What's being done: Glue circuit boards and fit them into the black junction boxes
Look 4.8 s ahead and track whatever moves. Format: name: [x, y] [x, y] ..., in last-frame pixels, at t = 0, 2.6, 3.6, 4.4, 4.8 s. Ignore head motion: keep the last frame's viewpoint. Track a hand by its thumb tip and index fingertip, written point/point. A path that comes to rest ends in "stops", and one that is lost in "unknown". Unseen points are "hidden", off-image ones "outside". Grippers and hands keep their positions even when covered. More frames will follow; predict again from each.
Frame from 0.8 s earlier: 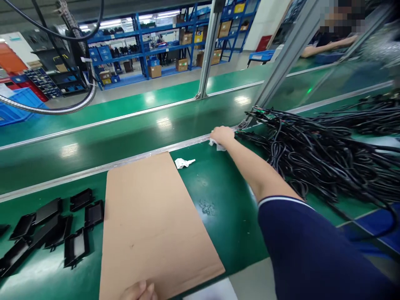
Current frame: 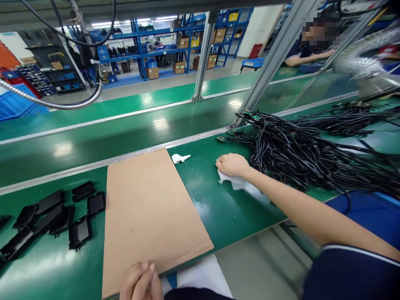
glue tube carton: hidden outside [153, 194] [108, 177] [106, 192]
full glue tube with printed label: hidden hidden hidden [167, 193] [183, 197]
small white tube cap: hidden hidden hidden [152, 198] [166, 201]
right hand: [216, 162]/[223, 165] outside [162, 192]/[162, 202] [174, 183]/[172, 185] [192, 190]/[192, 192]

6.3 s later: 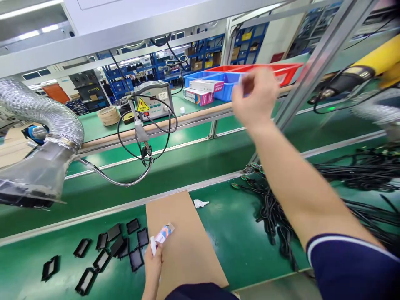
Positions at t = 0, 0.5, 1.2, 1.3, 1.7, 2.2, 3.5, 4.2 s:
full glue tube with printed label: [154, 247] [154, 241] [186, 254] [188, 254] [185, 258] [183, 263] [171, 246] [181, 255]
small white tube cap: [182, 110] [187, 154] [194, 238] [194, 239] [190, 245] [194, 247] [185, 113] [185, 113]
small white tube cap: [152, 239] [152, 233] [190, 247] [192, 248] [189, 252] [188, 256] [173, 235] [185, 245]
left hand: [162, 242]/[159, 246] [164, 235]/[161, 239] [189, 257]/[196, 260] [189, 259]/[196, 263] [186, 263]/[195, 267] [194, 272]/[188, 271] [179, 245]/[177, 246] [193, 267]/[188, 262]
right hand: [233, 95]/[232, 91] [183, 110]/[188, 112] [194, 243]/[194, 247] [192, 245]/[192, 250] [192, 253]/[193, 249] [194, 253]/[189, 254] [174, 188]/[183, 193] [183, 250]/[183, 239]

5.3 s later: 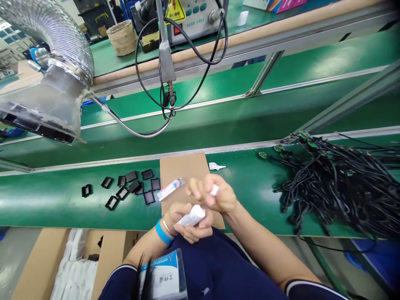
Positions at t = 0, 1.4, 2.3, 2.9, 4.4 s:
full glue tube with printed label: [191, 217] [196, 207] [188, 202] stops
small white tube cap: [214, 190] [206, 204] [200, 199] [201, 199] [206, 203]
left hand: [188, 204]/[198, 225] [203, 210]/[201, 216] [194, 205]/[192, 205] [194, 206]/[190, 206] [192, 203]/[188, 204]
right hand: [217, 191]/[207, 195] [210, 206]/[205, 205] [201, 201]/[202, 202] [202, 205]/[205, 201] [209, 199]/[205, 209]

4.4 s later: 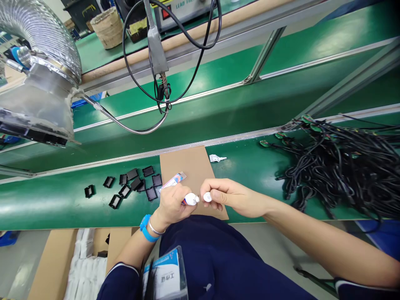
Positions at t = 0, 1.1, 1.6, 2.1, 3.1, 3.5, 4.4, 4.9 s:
full glue tube with printed label: [190, 199] [196, 193] stops
small white tube cap: [208, 197] [203, 210] [167, 248] hidden hidden hidden hidden hidden
crumpled white glue tube with nozzle: [217, 158] [217, 158] [217, 158] [217, 158] [221, 162] [205, 200] [186, 224] [187, 223]
left hand: [193, 197]/[189, 198] [193, 227]/[193, 228] unknown
right hand: [210, 193]/[207, 203] [203, 214]/[202, 211] [164, 246]/[167, 244] [181, 251]/[179, 248] [223, 167]/[224, 164] [208, 204]/[213, 203] [186, 235]/[179, 209] [188, 229]/[183, 207]

